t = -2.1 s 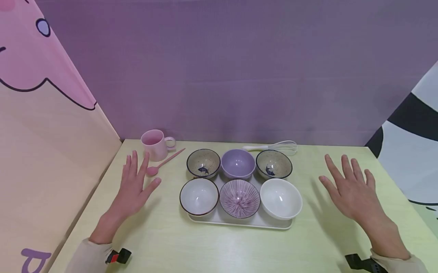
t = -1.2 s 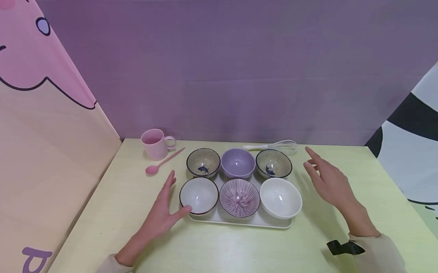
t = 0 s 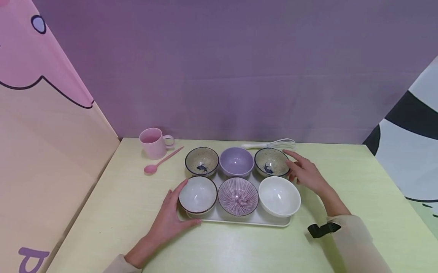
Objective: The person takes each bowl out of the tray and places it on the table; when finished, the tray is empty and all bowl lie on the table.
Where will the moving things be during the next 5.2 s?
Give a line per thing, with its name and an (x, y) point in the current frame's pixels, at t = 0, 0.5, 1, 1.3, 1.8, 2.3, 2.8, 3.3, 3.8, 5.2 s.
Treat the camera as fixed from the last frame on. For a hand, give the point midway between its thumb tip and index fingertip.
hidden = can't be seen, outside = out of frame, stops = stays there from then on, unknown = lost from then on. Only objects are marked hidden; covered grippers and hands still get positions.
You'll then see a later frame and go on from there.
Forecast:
beige bowl with blue fish pattern: (272, 162) (272, 162) (276, 161) (280, 160) (296, 161) (320, 163) (341, 166) (359, 170) (372, 171) (381, 170)
right hand: (290, 155) (290, 156) (294, 156) (300, 155) (318, 157) (341, 162) (362, 166) (380, 173) (392, 175) (405, 177)

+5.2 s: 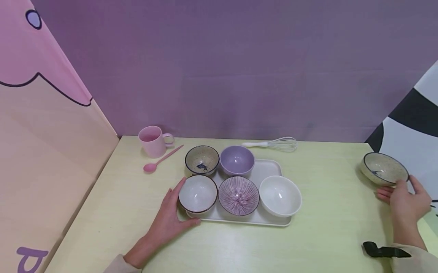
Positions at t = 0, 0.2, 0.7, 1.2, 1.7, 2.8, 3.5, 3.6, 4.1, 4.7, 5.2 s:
plain white bowl: (280, 196) (280, 196) (280, 196) (280, 196) (280, 196) (280, 196) (281, 197) (280, 197) (293, 193) (320, 183) (338, 179)
right hand: (408, 177) (411, 176) (404, 167) (367, 162) (339, 168) (299, 188) (300, 188) (300, 188) (312, 183) (339, 178) (357, 176)

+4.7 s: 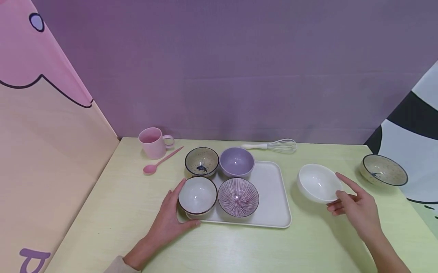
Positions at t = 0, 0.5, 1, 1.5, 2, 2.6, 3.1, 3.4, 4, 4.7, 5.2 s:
plain white bowl: (320, 184) (338, 180) (346, 178) (346, 175) (346, 172) stops
right hand: (338, 179) (356, 178) (365, 178) (367, 176) (367, 174) (365, 172) (367, 169) (371, 170) (348, 170) (313, 174) (285, 186)

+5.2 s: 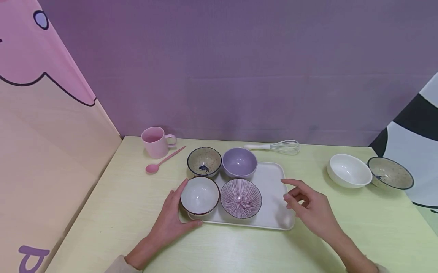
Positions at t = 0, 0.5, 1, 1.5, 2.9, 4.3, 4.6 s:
purple striped bowl: (241, 199) (241, 199) (241, 199) (241, 199) (279, 192) (311, 178) (312, 174)
right hand: (288, 187) (270, 194) (262, 193) (262, 192) (302, 187) (331, 178) (332, 176)

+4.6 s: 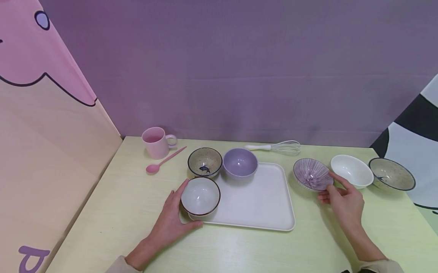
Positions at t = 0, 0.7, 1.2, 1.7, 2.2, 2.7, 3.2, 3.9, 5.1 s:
white bowl with brown rim: (201, 197) (201, 197) (201, 197) (201, 197) (201, 197) (201, 197) (201, 197) (200, 197) (209, 200)
right hand: (333, 177) (332, 172) (334, 173) (316, 172) (283, 182) (256, 190) (236, 192) (222, 190) (232, 190)

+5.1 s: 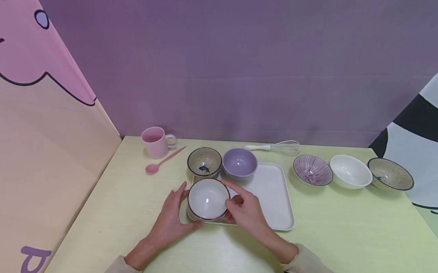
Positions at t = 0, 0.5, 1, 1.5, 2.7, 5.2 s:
white bowl with brown rim: (209, 200) (234, 201) (271, 204) (303, 205) (376, 207) hidden
right hand: (232, 189) (257, 192) (293, 195) (323, 197) (400, 205) unknown

